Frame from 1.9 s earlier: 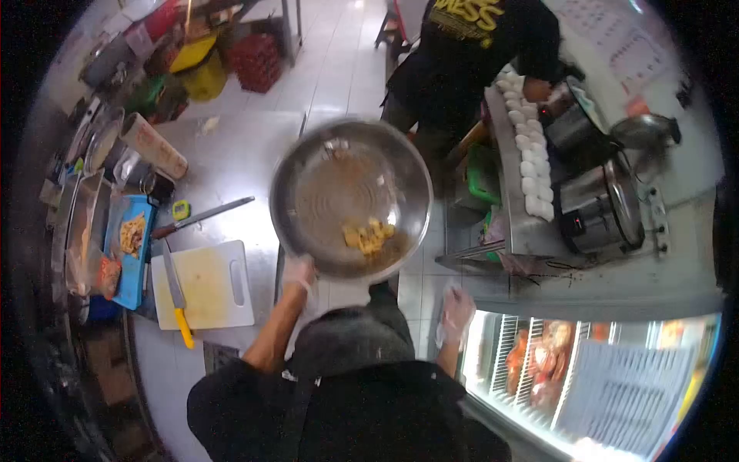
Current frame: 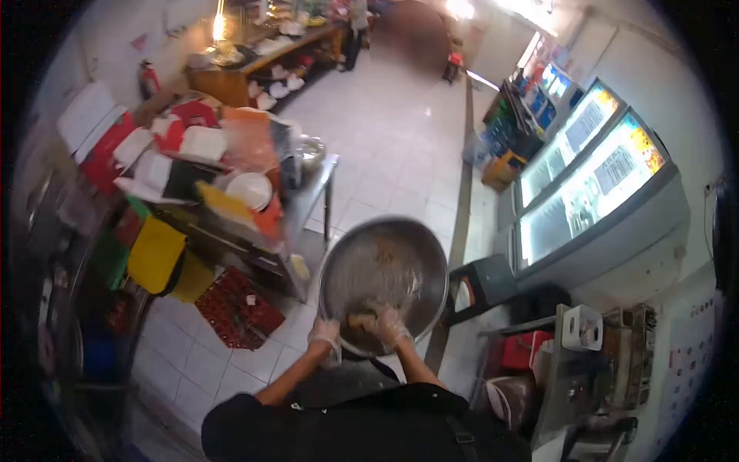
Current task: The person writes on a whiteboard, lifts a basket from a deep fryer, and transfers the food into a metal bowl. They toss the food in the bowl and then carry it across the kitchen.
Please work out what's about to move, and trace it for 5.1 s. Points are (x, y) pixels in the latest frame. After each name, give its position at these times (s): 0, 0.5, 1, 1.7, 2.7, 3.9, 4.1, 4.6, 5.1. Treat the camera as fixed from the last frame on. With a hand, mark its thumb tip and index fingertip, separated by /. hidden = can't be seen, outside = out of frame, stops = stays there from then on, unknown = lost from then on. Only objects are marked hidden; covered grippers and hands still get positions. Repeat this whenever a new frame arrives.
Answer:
large steel mixing bowl: (383, 285) (430, 162) (384, 108) (325, 67) (262, 64) (278, 60) (285, 64) (325, 70) (368, 100)
handful of fried food pieces: (365, 320) (417, 182) (372, 121) hidden (256, 55) (255, 56) (255, 56) (255, 56) hidden
small clump of fried food bits: hidden hidden hidden (342, 68) (257, 62) (253, 52) (254, 56) hidden hidden
left hand: (341, 322)/(329, 318) (398, 183)/(389, 180) (372, 122)/(361, 121) (321, 73)/(311, 77) (285, 57)/(283, 62) (303, 51)/(302, 55) (309, 56)/(309, 60) (343, 63)/(344, 68) (381, 90)/(383, 96)
right hand: (369, 318)/(374, 305) (423, 177)/(432, 178) (370, 120)/(367, 124) (317, 68)/(314, 74) (256, 55)/(254, 57) (253, 52)/(251, 51) (253, 55)/(251, 55) (293, 71)/(287, 74) (339, 93)/(333, 102)

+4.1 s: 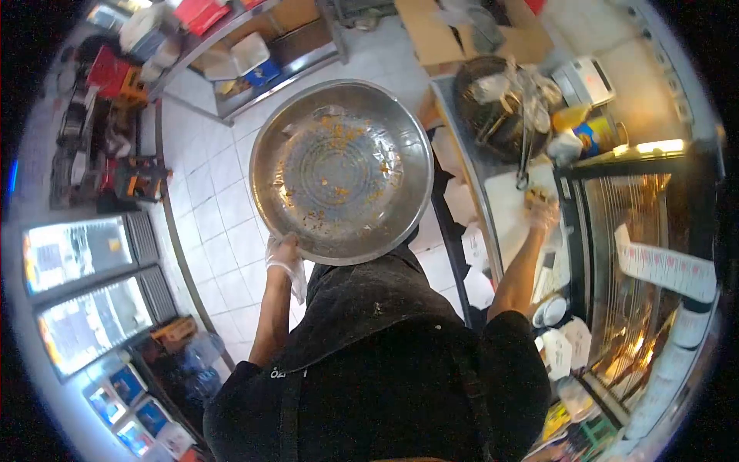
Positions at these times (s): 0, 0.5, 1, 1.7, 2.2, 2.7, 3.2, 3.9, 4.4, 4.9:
large steel mixing bowl: (342, 172) (189, 213) (135, 190) (106, 131) (130, 72) (115, 70) (132, 19) (140, 8) outside outside
left hand: (296, 235)/(296, 229) (216, 261)/(217, 253) (160, 232)/(163, 231) (116, 166)/(119, 165) (124, 101)/(126, 101) (124, 92)/(126, 92) (128, 35)/(131, 34) (135, 26)/(135, 29) outside outside
right hand: (542, 193)/(550, 194) (291, 162)/(303, 151) (172, 164)/(185, 157) (131, 116)/(140, 113) (159, 70)/(165, 68) (122, 63)/(129, 61) (139, 20)/(145, 18) (152, 5)/(155, 6) outside outside

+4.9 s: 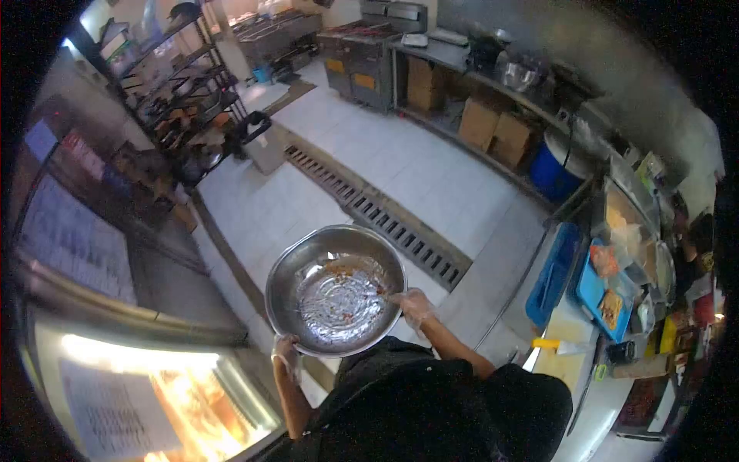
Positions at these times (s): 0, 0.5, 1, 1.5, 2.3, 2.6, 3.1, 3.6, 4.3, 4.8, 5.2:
large steel mixing bowl: (336, 290) (384, 170) (408, 96) (439, 53) stops
left hand: (295, 340)/(295, 338) (339, 169)/(341, 169) (307, 178)/(308, 186) (322, 113)/(321, 118) (334, 58)/(337, 63) (341, 44)/(343, 48) (352, 37)/(354, 39) stops
right hand: (397, 298)/(399, 302) (431, 215)/(432, 218) (427, 108)/(430, 115) (433, 58)/(436, 59) (374, 38)/(371, 39) (368, 34)/(368, 35) (366, 29)/(365, 33) (369, 35)/(367, 39) stops

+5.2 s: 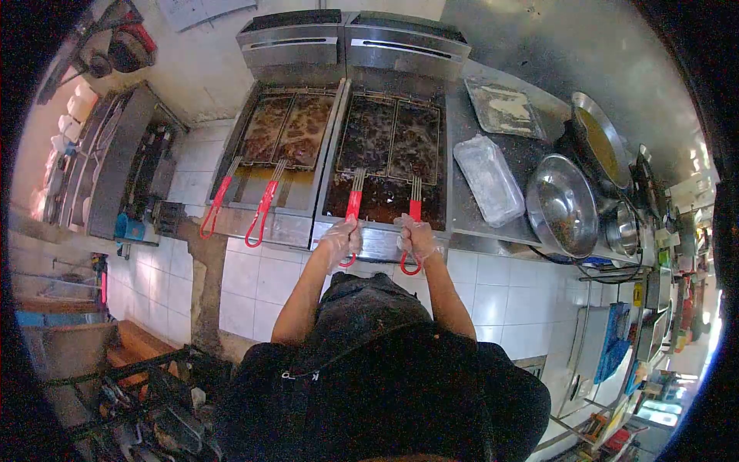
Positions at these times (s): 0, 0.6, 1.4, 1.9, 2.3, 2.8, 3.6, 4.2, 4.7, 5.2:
red-handled wire fryer basket: (367, 137) (366, 137) (366, 137) (347, 141) (346, 141) (353, 131) (350, 137) (338, 130) stops
left hand: (357, 218)/(362, 227) (356, 217)/(362, 226) (341, 252)/(350, 255) (243, 283)/(254, 283) (221, 289)/(231, 290) (227, 278)/(236, 278) (210, 260)/(221, 263) (217, 197)/(225, 200) (219, 191)/(226, 203) (218, 191)/(224, 201)
right hand: (409, 218)/(401, 223) (408, 216)/(400, 222) (409, 221)/(412, 233) (353, 229)/(365, 219) (328, 211)/(327, 212) (332, 237)/(333, 249) (333, 210)/(335, 224) (263, 197)/(265, 205) (258, 193)/(256, 199) (270, 190)/(268, 198)

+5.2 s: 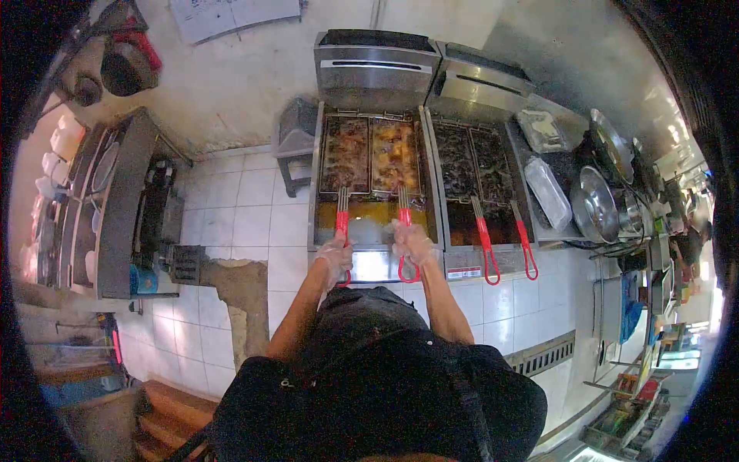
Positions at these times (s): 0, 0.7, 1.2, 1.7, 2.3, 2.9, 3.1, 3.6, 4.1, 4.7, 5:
left hand: (347, 234)/(355, 245) (336, 239)/(347, 247) (356, 258)/(353, 261) (348, 236)/(349, 245) (341, 238)/(351, 246) (351, 240)/(353, 246) stops
right hand: (401, 226)/(399, 235) (403, 233)/(404, 247) (401, 236)/(399, 247) (400, 241)/(393, 249) (398, 234)/(392, 239) stops

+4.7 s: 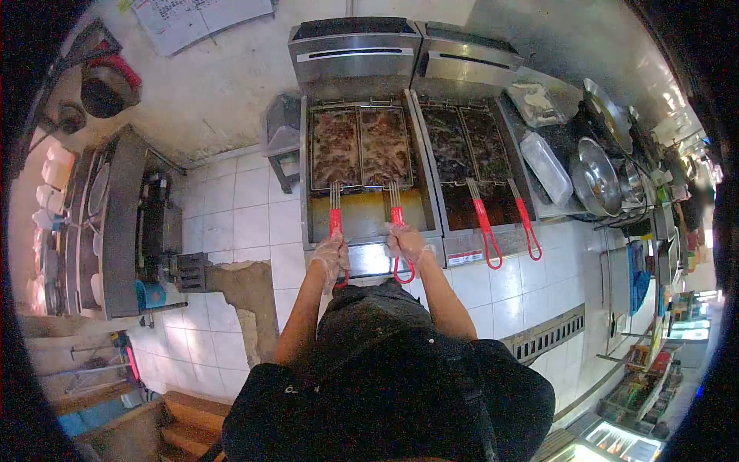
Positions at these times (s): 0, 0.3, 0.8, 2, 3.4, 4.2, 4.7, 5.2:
red-handled wire fryer basket: (335, 147) (334, 148) (334, 148) (333, 151) (329, 149) (333, 148) (335, 150) (360, 173)
left hand: (342, 233)/(347, 242) (343, 231)/(349, 242) (343, 233)/(351, 242) (343, 231)/(350, 238) (344, 236)/(347, 249) (353, 241)/(356, 246) (349, 241)/(351, 248) (397, 299)/(406, 302)
right hand: (394, 223)/(395, 239) (394, 224)/(394, 239) (392, 223)/(392, 236) (396, 227)/(394, 222) (397, 220)/(393, 228) (399, 232)/(403, 243) (429, 278)/(424, 284) (473, 373)/(468, 370)

